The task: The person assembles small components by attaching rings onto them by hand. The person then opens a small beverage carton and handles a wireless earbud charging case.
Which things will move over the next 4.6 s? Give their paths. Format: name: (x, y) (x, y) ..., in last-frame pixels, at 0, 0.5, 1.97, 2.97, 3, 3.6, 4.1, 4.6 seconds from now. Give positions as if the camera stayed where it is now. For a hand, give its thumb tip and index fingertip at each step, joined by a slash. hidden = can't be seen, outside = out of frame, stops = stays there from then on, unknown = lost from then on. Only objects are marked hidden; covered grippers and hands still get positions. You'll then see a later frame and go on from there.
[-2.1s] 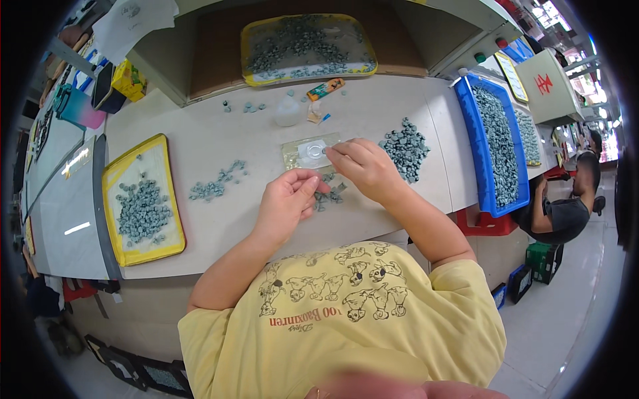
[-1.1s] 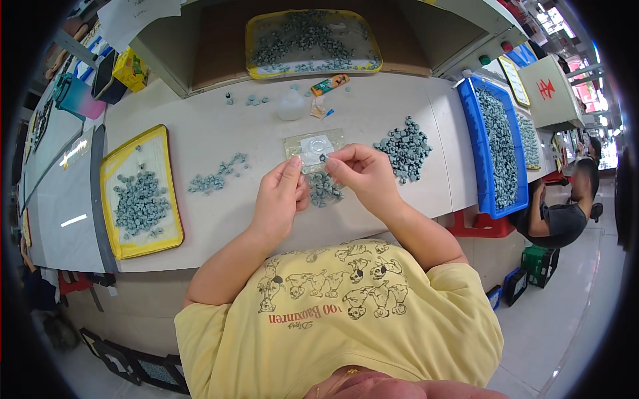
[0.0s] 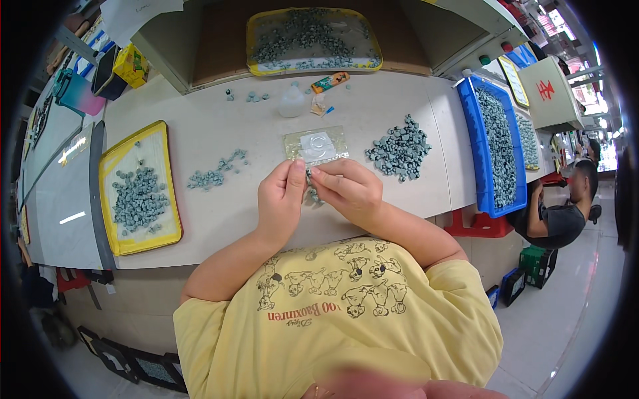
small teal and black component: hidden hidden (333, 147) (308, 164) (306, 165) (303, 169) hidden hidden
left hand: (298, 162)/(304, 184) (310, 165)/(310, 187) (313, 161)/(317, 152) (292, 155)/(297, 179) (293, 155)/(298, 179) (294, 158)/(301, 178) (312, 168)/(309, 189) (303, 180)/(308, 165)
right hand: (314, 184)/(314, 172) (370, 152)/(365, 146) (345, 159)/(340, 147) (320, 168)/(319, 164) (320, 170)/(318, 164) (310, 179)/(310, 171) (352, 161)/(348, 152) (367, 156)/(361, 152)

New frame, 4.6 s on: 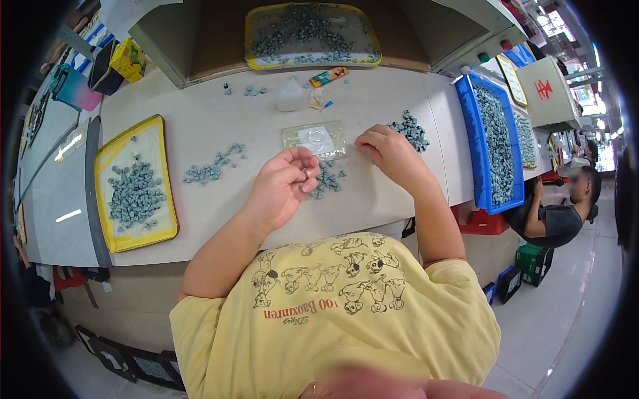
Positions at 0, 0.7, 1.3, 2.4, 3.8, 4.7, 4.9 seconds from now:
left hand: (305, 172)/(310, 156) (287, 145)/(297, 148) (255, 142)/(265, 138) (249, 151)/(252, 141) (308, 161)/(312, 175) (294, 162)/(300, 150) (292, 162)/(295, 156)
right hand: (369, 149)/(363, 145) (340, 154)/(332, 146) (306, 185)/(297, 176) (291, 191)/(289, 184) (321, 171)/(319, 164) (332, 156)/(320, 140) (331, 157)/(317, 141)

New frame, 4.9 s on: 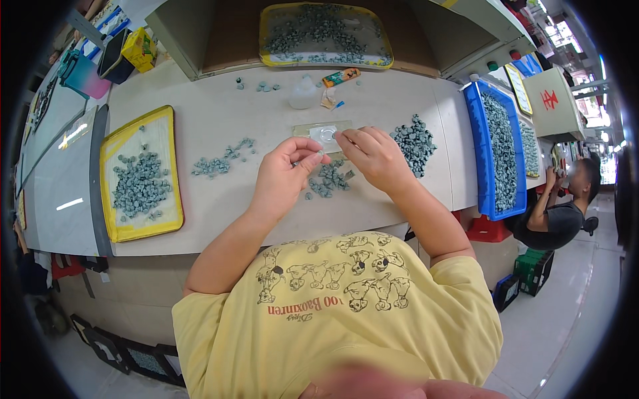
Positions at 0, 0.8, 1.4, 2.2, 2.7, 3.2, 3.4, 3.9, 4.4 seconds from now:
small teal and black component: (333, 135) (329, 150) (331, 153) (336, 157) (350, 158) (404, 171) hidden hidden hidden
left hand: (316, 155)/(319, 150) (318, 152)/(320, 165) (319, 152)/(323, 164) (332, 159)/(331, 168) (347, 165)/(347, 171) (401, 176)/(396, 182) (430, 182)/(425, 187) (449, 188)/(442, 189) (437, 181)/(429, 182)
right hand: (352, 153)/(340, 136) (338, 156)/(338, 146) (341, 162)/(339, 154) (341, 164)/(341, 158) (359, 170)/(357, 158) (410, 183)/(414, 176) (442, 193)/(442, 186) (457, 199)/(459, 188) (447, 194)/(446, 182)

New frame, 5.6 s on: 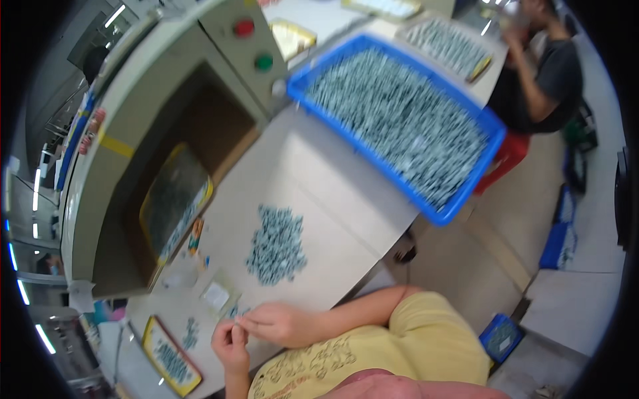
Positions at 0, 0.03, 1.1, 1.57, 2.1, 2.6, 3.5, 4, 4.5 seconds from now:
left hand: (235, 325)/(237, 328) (233, 326)/(236, 329) (231, 340)/(232, 341) (229, 344)/(227, 346) (219, 341)/(217, 344) (177, 332)/(174, 321) (189, 328)/(198, 329) (194, 334)/(199, 332) (196, 333)/(207, 334)
right hand: (254, 335)/(244, 327) (251, 335)/(240, 327) (239, 349)/(225, 347) (245, 329)/(232, 324) (236, 285)/(225, 280) (245, 270)/(241, 266) (198, 341)/(188, 333) (201, 344)/(195, 337) (206, 346)/(198, 341)

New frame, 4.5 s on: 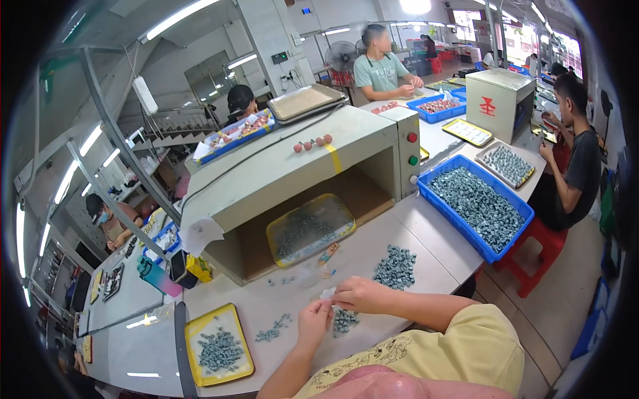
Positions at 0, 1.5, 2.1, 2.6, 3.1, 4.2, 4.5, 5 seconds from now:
small teal and black component: hidden (315, 287) (315, 288) (312, 291) (306, 294) (305, 297) hidden hidden
left hand: (328, 301)/(334, 305) (301, 290)/(306, 292) (296, 289)/(304, 294) (299, 291)/(306, 306) (301, 291)/(302, 308) (298, 294)/(311, 305) (316, 296)/(324, 313) (293, 294)/(298, 295)
right hand: (340, 306)/(336, 300) (332, 291)/(318, 286) (330, 290)/(317, 287) (316, 291)/(315, 291) (316, 295)/(307, 291) (313, 300)/(304, 295) (339, 280)/(333, 277) (359, 277)/(356, 274)

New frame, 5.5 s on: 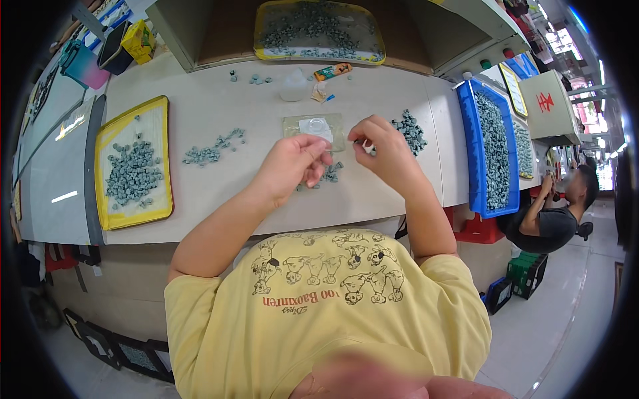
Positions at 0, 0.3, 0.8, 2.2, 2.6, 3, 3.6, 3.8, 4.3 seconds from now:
small teal and black component: hidden hidden (332, 145) (327, 122) (326, 125) (317, 133) (320, 138) (319, 140) hidden
left hand: (320, 143)/(328, 145) (334, 153)/(339, 161) (329, 148)/(333, 158) (303, 126)/(306, 121) (306, 128)/(316, 141) (307, 129)/(315, 143) (314, 138)/(309, 147) (314, 138)/(307, 144) (304, 169)/(295, 171)
right hand: (361, 147)/(357, 137) (342, 158)/(335, 143) (344, 153)/(337, 143) (334, 126)/(333, 126) (333, 134)/(334, 125) (330, 141)/(325, 132) (328, 144)/(322, 135) (328, 150)/(322, 139) (368, 379)/(376, 361)

